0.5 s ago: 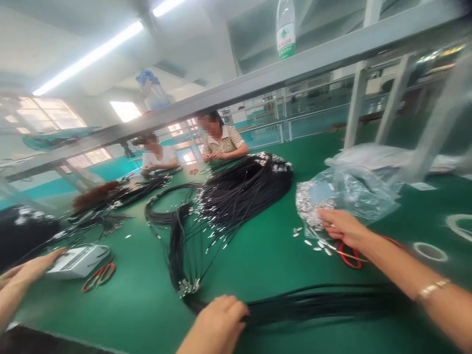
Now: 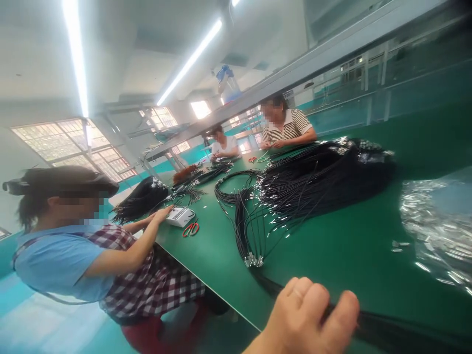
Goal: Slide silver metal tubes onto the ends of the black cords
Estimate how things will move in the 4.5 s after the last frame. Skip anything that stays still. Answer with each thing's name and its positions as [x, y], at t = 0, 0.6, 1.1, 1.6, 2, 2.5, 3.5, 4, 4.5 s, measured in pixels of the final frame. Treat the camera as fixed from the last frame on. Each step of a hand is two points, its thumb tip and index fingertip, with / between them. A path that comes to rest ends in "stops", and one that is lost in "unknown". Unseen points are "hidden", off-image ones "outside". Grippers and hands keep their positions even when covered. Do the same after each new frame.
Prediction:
small bunch of black cords: [361, 323] outside [370, 220] [399, 229] [401, 231] [398, 236] [386, 229] [399, 235] [403, 239]
handful of silver metal tubes: [467, 242] outside outside outside outside outside outside outside outside
left hand: [340, 309]/[350, 297] [465, 213]/outside [406, 228]/[390, 244] [435, 244]/[415, 259] [432, 248]/[412, 262] [425, 248]/[413, 265] [418, 239]/[404, 257] [433, 247]/[413, 264] [431, 254]/[414, 268]

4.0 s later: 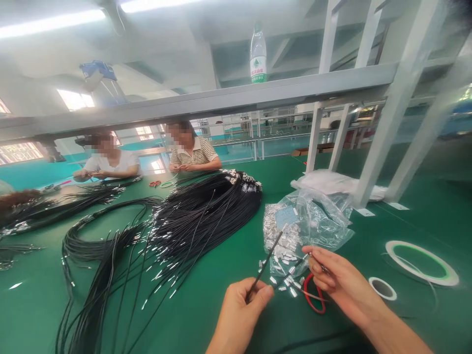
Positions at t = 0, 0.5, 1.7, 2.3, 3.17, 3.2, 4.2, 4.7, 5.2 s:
small bunch of black cords: [260, 273] [261, 277] [258, 278] [255, 275] [281, 279] [280, 279] [279, 280] [278, 283] [279, 284]
handful of silver metal tubes: [319, 264] [310, 262] [294, 272] [309, 264] [318, 260] [318, 260] [319, 262] [316, 266] [316, 270]
left hand: [274, 284]/[269, 301] [274, 289]/[269, 306] [271, 286]/[268, 301] [255, 272]/[256, 293] [262, 292]/[266, 296] [262, 292]/[266, 295] [263, 293]/[264, 299] stops
right hand: [312, 249]/[307, 253] [310, 250]/[305, 256] [289, 272]/[286, 280] [313, 255]/[306, 249] [319, 248]/[309, 242] [319, 249]/[309, 242] [323, 252]/[312, 241] [318, 254]/[308, 244] [314, 259]/[305, 248]

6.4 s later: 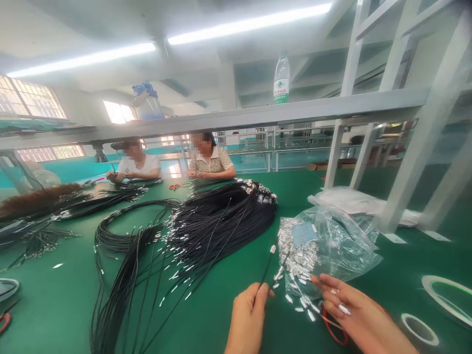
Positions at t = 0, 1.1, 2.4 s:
small bunch of black cords: [267, 275] [286, 286] [299, 299]
handful of silver metal tubes: [336, 298] [344, 291] [338, 294]
left hand: [267, 283]/[273, 303] [276, 298]/[276, 322] [277, 310]/[279, 323]
right hand: [329, 283]/[320, 276] [338, 270]/[327, 267] [330, 280]/[328, 288]

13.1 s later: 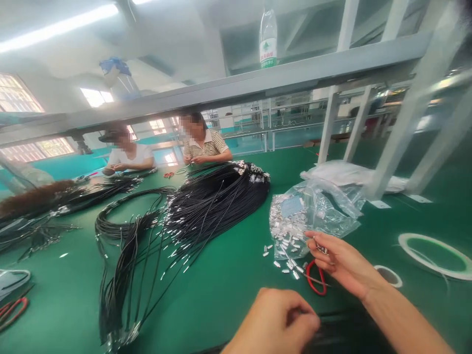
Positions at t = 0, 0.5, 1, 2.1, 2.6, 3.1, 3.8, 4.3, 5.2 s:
small bunch of black cords: [328, 321] [273, 243] [275, 256] [284, 270] [280, 278] [278, 277] [284, 280] [284, 275] [287, 276]
handful of silver metal tubes: [320, 247] [315, 249] [318, 240] [313, 241] [315, 254] [306, 248] [307, 244] [308, 242] [329, 245]
left hand: [311, 320]/[315, 328] [262, 245]/[256, 259] [263, 251]/[263, 277] [283, 275]/[272, 311] [278, 270]/[269, 306] [276, 269]/[269, 304] [278, 271]/[270, 305] [280, 271]/[270, 306] [284, 272]/[270, 305]
right hand: [311, 236]/[306, 234] [308, 237]/[302, 237] [314, 229]/[309, 229] [305, 238]/[303, 246] [306, 234]/[297, 239] [302, 247]/[304, 254] [313, 272]/[312, 270] [305, 238]/[308, 248] [317, 229]/[319, 235]

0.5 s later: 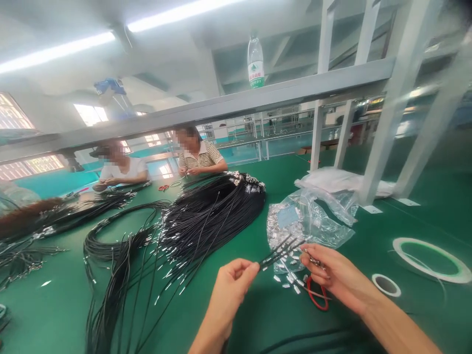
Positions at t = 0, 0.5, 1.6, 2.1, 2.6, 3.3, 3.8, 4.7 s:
small bunch of black cords: [273, 257] [275, 271] [286, 285] [282, 294] [279, 294] [286, 296] [285, 291] [288, 292]
handful of silver metal tubes: [315, 261] [317, 251] [312, 253] [315, 267] [306, 259] [307, 256] [307, 253] [328, 256]
left hand: [262, 260]/[256, 274] [263, 266]/[264, 294] [284, 291]/[275, 332] [279, 286]/[272, 327] [277, 285]/[272, 325] [279, 286]/[273, 325] [281, 287]/[273, 326] [285, 287]/[273, 326]
right hand: [307, 249]/[301, 248] [312, 241]/[307, 239] [304, 250]/[303, 258] [305, 246]/[297, 250] [302, 259]/[304, 266] [315, 285]/[313, 282] [304, 249]/[308, 260] [315, 240]/[318, 246]

